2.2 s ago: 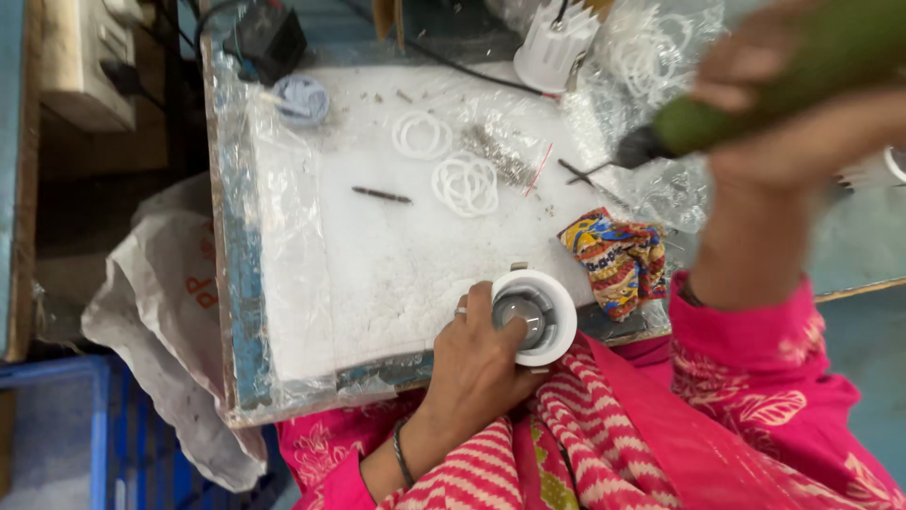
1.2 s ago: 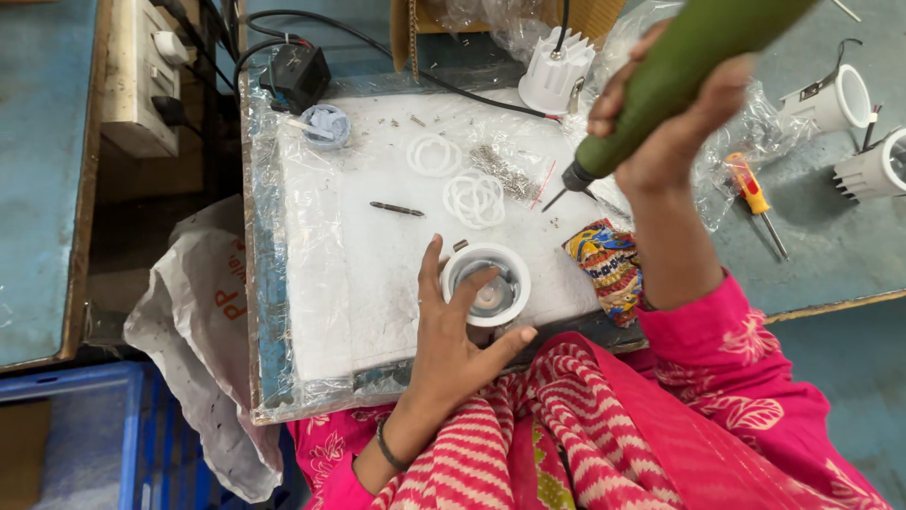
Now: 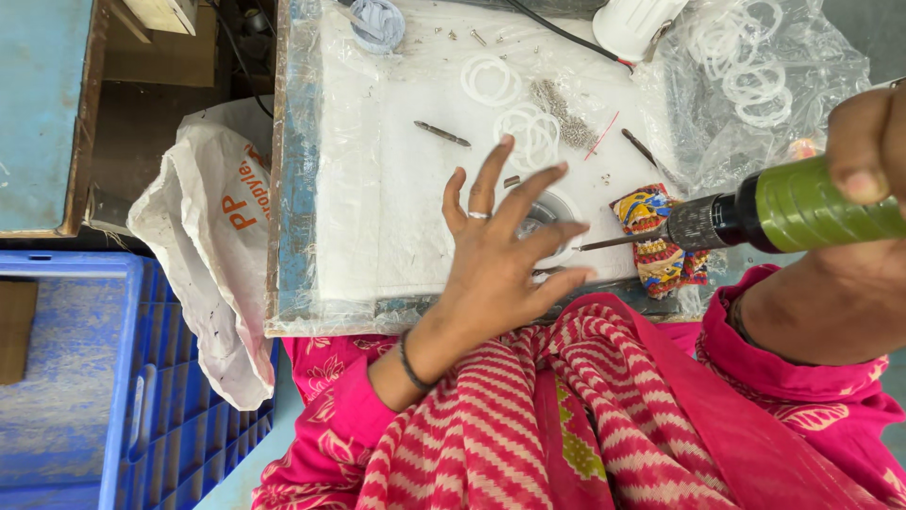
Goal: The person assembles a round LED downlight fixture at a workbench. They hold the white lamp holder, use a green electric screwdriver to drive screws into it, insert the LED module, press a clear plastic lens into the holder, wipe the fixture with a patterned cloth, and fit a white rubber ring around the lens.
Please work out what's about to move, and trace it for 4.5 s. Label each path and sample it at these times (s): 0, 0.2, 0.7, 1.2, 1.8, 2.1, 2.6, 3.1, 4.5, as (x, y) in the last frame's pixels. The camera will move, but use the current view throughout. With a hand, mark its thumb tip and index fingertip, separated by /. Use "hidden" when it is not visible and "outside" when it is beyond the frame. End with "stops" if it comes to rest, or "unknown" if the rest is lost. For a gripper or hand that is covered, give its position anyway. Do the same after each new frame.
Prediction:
green electric screwdriver: (807, 207) (826, 201) (822, 306) (771, 323) (732, 331) (714, 323) (688, 313) (689, 318) (854, 25)
white lamp holder with lens: (538, 227) (534, 230) (545, 288) (549, 310) (555, 312) (556, 314) (556, 316) (556, 314) (533, 290)
left hand: (588, 276)/(579, 239) (518, 296)/(541, 200) (525, 332)/(539, 286) (523, 341)/(530, 291) (530, 327)/(533, 289) (531, 323)/(532, 291) (531, 328)/(531, 296) (527, 329)/(529, 297) (544, 336)/(553, 274)
right hand: outside outside (862, 373)/(864, 383) (831, 365)/(841, 379) (857, 406)/(838, 414) (837, 418)/(807, 402) (822, 427)/(761, 370) (839, 358)/(785, 346) outside/(856, 18)

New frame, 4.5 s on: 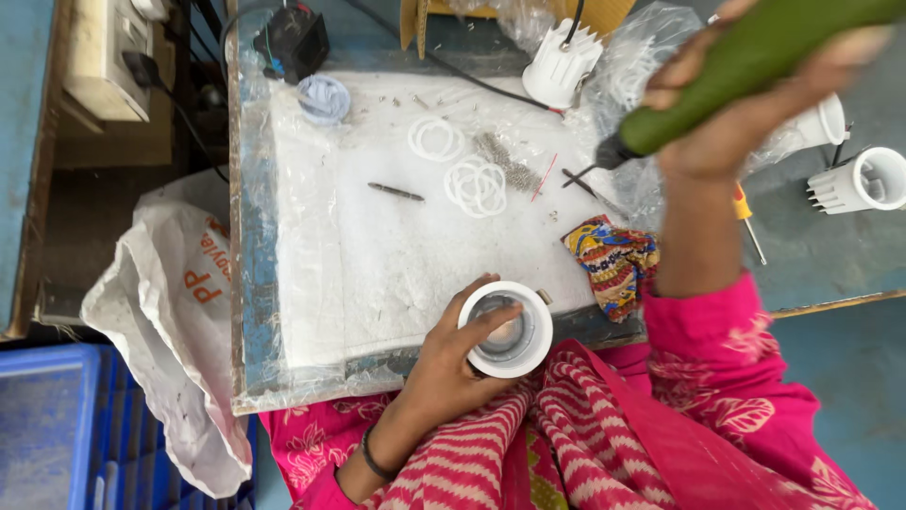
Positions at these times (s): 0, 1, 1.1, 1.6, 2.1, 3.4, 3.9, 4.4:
green electric screwdriver: (736, 68) (760, 102) (769, 112) (743, 113) (761, 151) (703, 294) (723, 280) (718, 324)
white lamp holder with lens: (504, 329) (474, 315) (474, 315) (474, 315) (474, 315) (500, 299) (500, 306) (511, 329)
left hand: (521, 373)/(520, 311) (523, 220)/(531, 199) (533, 234)/(540, 206) (510, 234)/(524, 215) (495, 225)/(502, 213) (531, 349)/(503, 346) (509, 375)/(485, 314) (495, 355)/(493, 319)
right hand: (814, 77)/(737, 62) (850, 144)/(711, 97) (883, 163)/(725, 109) (879, 162)/(706, 99) outside/(777, 115) (793, 330)/(707, 287) (814, 376)/(746, 340) (791, 374)/(746, 356)

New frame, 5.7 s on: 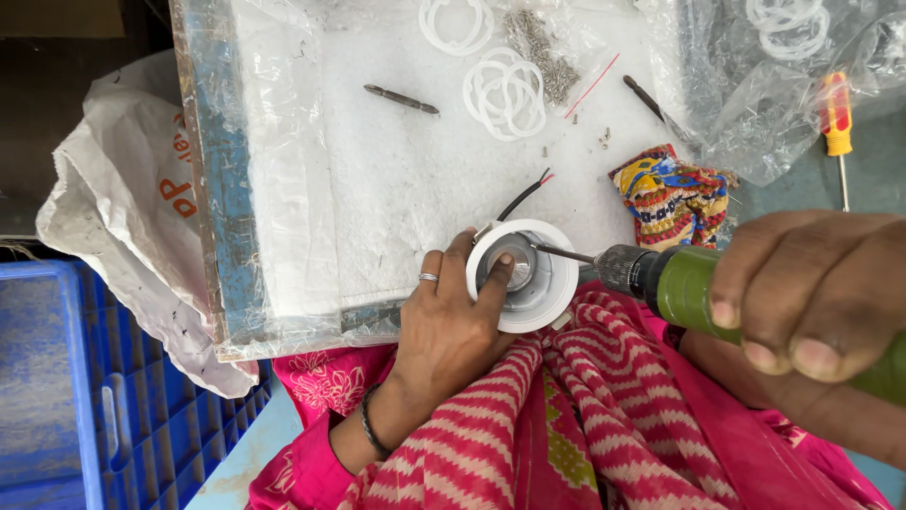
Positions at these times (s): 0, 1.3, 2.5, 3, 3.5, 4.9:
green electric screwdriver: (729, 295) (686, 265) hidden hidden hidden hidden
white lamp holder with lens: (521, 275) (539, 267) (487, 278) (497, 264) (523, 276) hidden
left hand: (503, 313)/(505, 259) (503, 292)/(503, 251) (502, 319)/(499, 270) (505, 310)/(498, 270) (545, 306)/(559, 300) (514, 285)/(510, 225)
right hand: (850, 406)/(827, 385) (863, 316)/(766, 269) unknown

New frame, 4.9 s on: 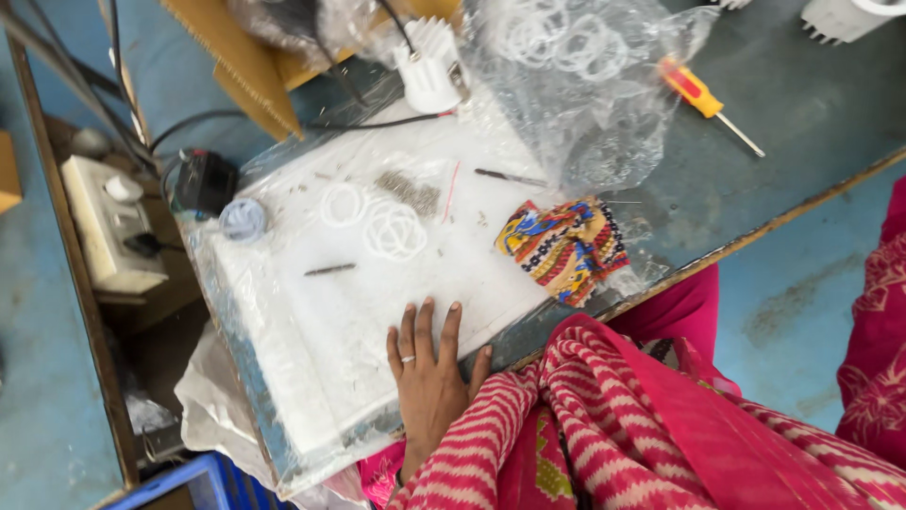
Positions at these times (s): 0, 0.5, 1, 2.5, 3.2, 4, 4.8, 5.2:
white lamp holder with exposed LED: (430, 67) (430, 67) hidden (449, 348) (454, 340) (453, 352) (437, 365) (434, 364)
left hand: (485, 350)/(452, 306) (445, 356)/(445, 354) (444, 348)/(438, 357) (482, 366)/(436, 352) (449, 376)/(410, 308) (409, 367)/(404, 346) (480, 416)/(408, 332) (479, 421)/(406, 336)

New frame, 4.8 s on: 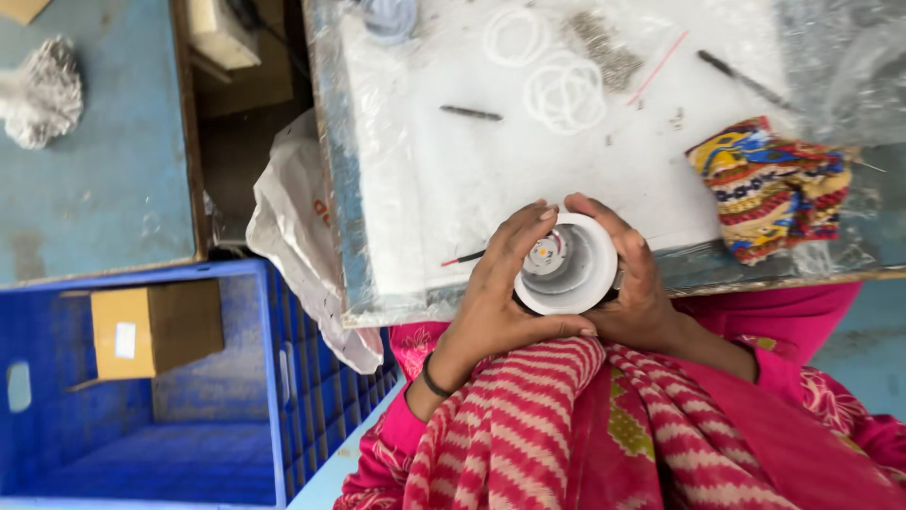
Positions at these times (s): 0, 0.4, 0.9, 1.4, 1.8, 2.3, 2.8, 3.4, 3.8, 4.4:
white lamp holder with exposed LED: (565, 264) (561, 262) (562, 264) (568, 227) stops
multicolored patterned cloth: (769, 187) (769, 187) (769, 187) (769, 187) (755, 191) (828, 188) (796, 180) (816, 147) (781, 171) (744, 183)
left hand: (589, 333)/(554, 216) (580, 336)/(547, 220) (580, 328)/(550, 225) (594, 272)/(535, 182) (602, 274)/(556, 194) (598, 271)/(559, 193) stops
right hand: (551, 310)/(622, 226) (547, 304)/(630, 239) (559, 297)/(597, 214) (820, 136)/(826, 139) (739, 178)/(776, 151) (874, 134)/(867, 139) (806, 170)/(799, 138) (805, 214)/(844, 83) (817, 221)/(803, 129) (806, 206)/(780, 177)

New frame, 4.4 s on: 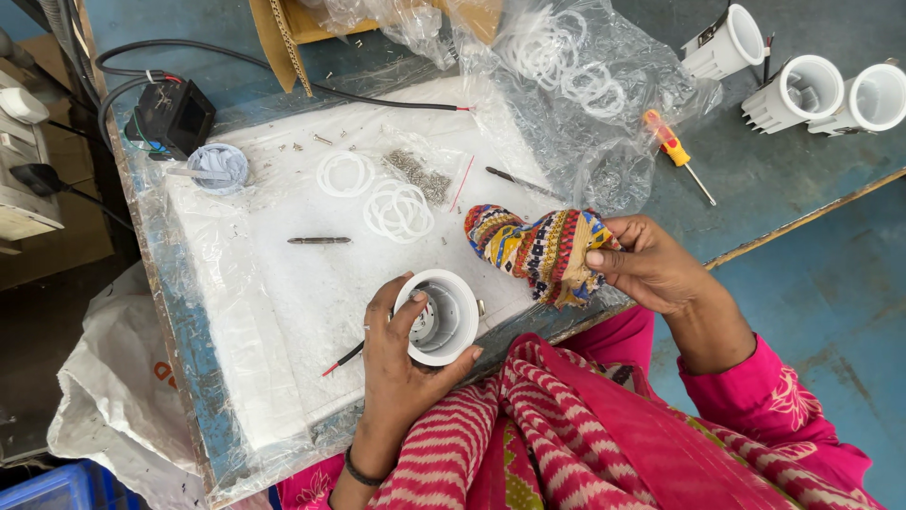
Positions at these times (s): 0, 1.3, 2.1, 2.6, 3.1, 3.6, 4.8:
multicolored patterned cloth: (545, 252) (574, 246) (544, 251) (537, 252) (610, 263) (516, 256) (501, 261)
left hand: (475, 349)/(419, 293) (470, 352)/(417, 297) (469, 355)/(419, 302) (471, 356)/(417, 302) (474, 351)/(421, 295) (478, 364)/(401, 268) (452, 369)/(436, 267)
right hand: (592, 258)/(570, 241) (635, 189)/(592, 189) (587, 276)/(601, 243) (545, 327)/(562, 294) (713, 243)/(694, 241) (532, 309)/(512, 294) (466, 330)/(461, 317)

